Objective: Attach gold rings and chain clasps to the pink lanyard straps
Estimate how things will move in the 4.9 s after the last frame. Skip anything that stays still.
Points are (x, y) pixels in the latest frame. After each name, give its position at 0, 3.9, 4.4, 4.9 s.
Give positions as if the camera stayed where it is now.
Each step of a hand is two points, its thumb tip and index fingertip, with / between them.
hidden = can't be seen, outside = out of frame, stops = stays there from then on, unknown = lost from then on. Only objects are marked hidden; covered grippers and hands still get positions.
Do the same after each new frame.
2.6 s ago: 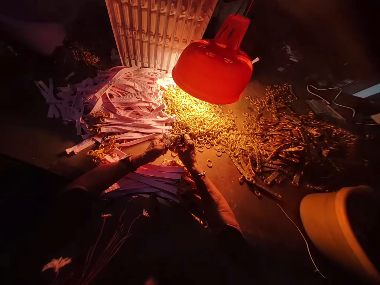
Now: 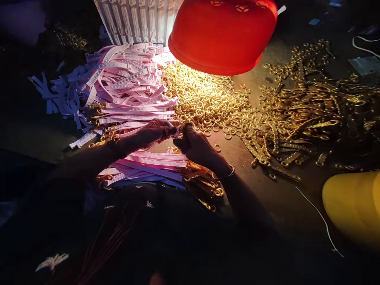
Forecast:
gold ring: hidden hidden (210, 104) (188, 121)
left hand: (180, 131)/(171, 136) (174, 137)/(170, 138) (178, 131)/(173, 133) (187, 126)/(177, 129)

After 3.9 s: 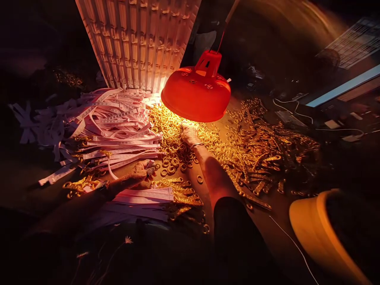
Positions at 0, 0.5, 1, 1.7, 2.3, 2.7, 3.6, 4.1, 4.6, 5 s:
gold ring: hidden (188, 142) (171, 156) (166, 161) (155, 167) (158, 162) (163, 167) hidden hidden hidden
left hand: (159, 170)/(154, 171) (162, 166)/(158, 166) (170, 161)/(161, 163) (163, 168)/(159, 168) (161, 167)/(153, 169) (164, 161)/(160, 161) (167, 169)/(163, 171) (161, 165)/(159, 166) (163, 153)/(156, 162) (160, 155)/(154, 161)

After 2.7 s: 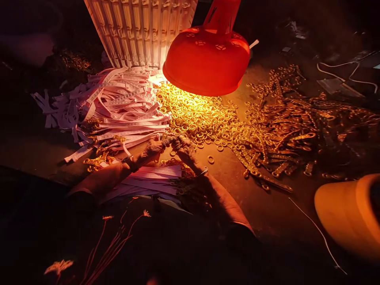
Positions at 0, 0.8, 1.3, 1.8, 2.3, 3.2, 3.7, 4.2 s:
pink lanyard strap: (129, 154) (129, 157) (127, 154) (126, 153) (128, 155) (130, 155) (138, 155) (125, 174)
left hand: (173, 140)/(169, 141) (176, 148)/(172, 150) (171, 145)/(169, 146) (171, 133)/(165, 142) (168, 134)/(163, 141) (175, 142)/(167, 145) (171, 143)/(164, 151) (165, 185)/(161, 191)

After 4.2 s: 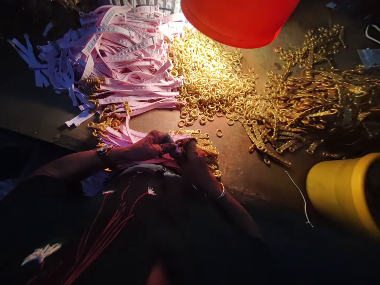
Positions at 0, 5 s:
right hand: (173, 151)/(180, 150) (185, 108)/(187, 111)

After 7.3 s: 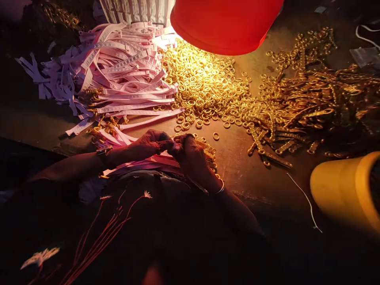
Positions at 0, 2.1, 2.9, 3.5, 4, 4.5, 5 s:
pink lanyard strap: hidden hidden (172, 108) (169, 113) (179, 123) (176, 119) (175, 111)
gold ring: hidden hidden hidden (200, 77) (193, 95) (185, 116) (184, 109)
left hand: (177, 145)/(170, 148) (177, 119)/(176, 115) (176, 116)/(173, 115) (178, 116)/(173, 121) (181, 126)/(184, 117) (179, 122)/(178, 124) (182, 112)/(178, 115)
right hand: (170, 147)/(177, 146) (213, 127)/(214, 120) (200, 81)/(197, 80) (197, 78)/(199, 79) unknown

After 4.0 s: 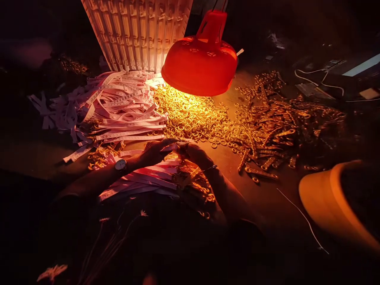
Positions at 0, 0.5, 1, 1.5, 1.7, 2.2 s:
pink lanyard strap: (170, 147) (167, 144) (166, 137) (170, 133) (172, 138) (171, 139)
gold ring: (180, 123) (175, 141) (174, 135) (181, 132) (178, 137) (178, 136)
left hand: (172, 150)/(174, 142) (170, 146)/(169, 148) (173, 137)/(169, 140) (175, 133)/(171, 135) (177, 136)/(172, 138) (179, 139)/(172, 143)

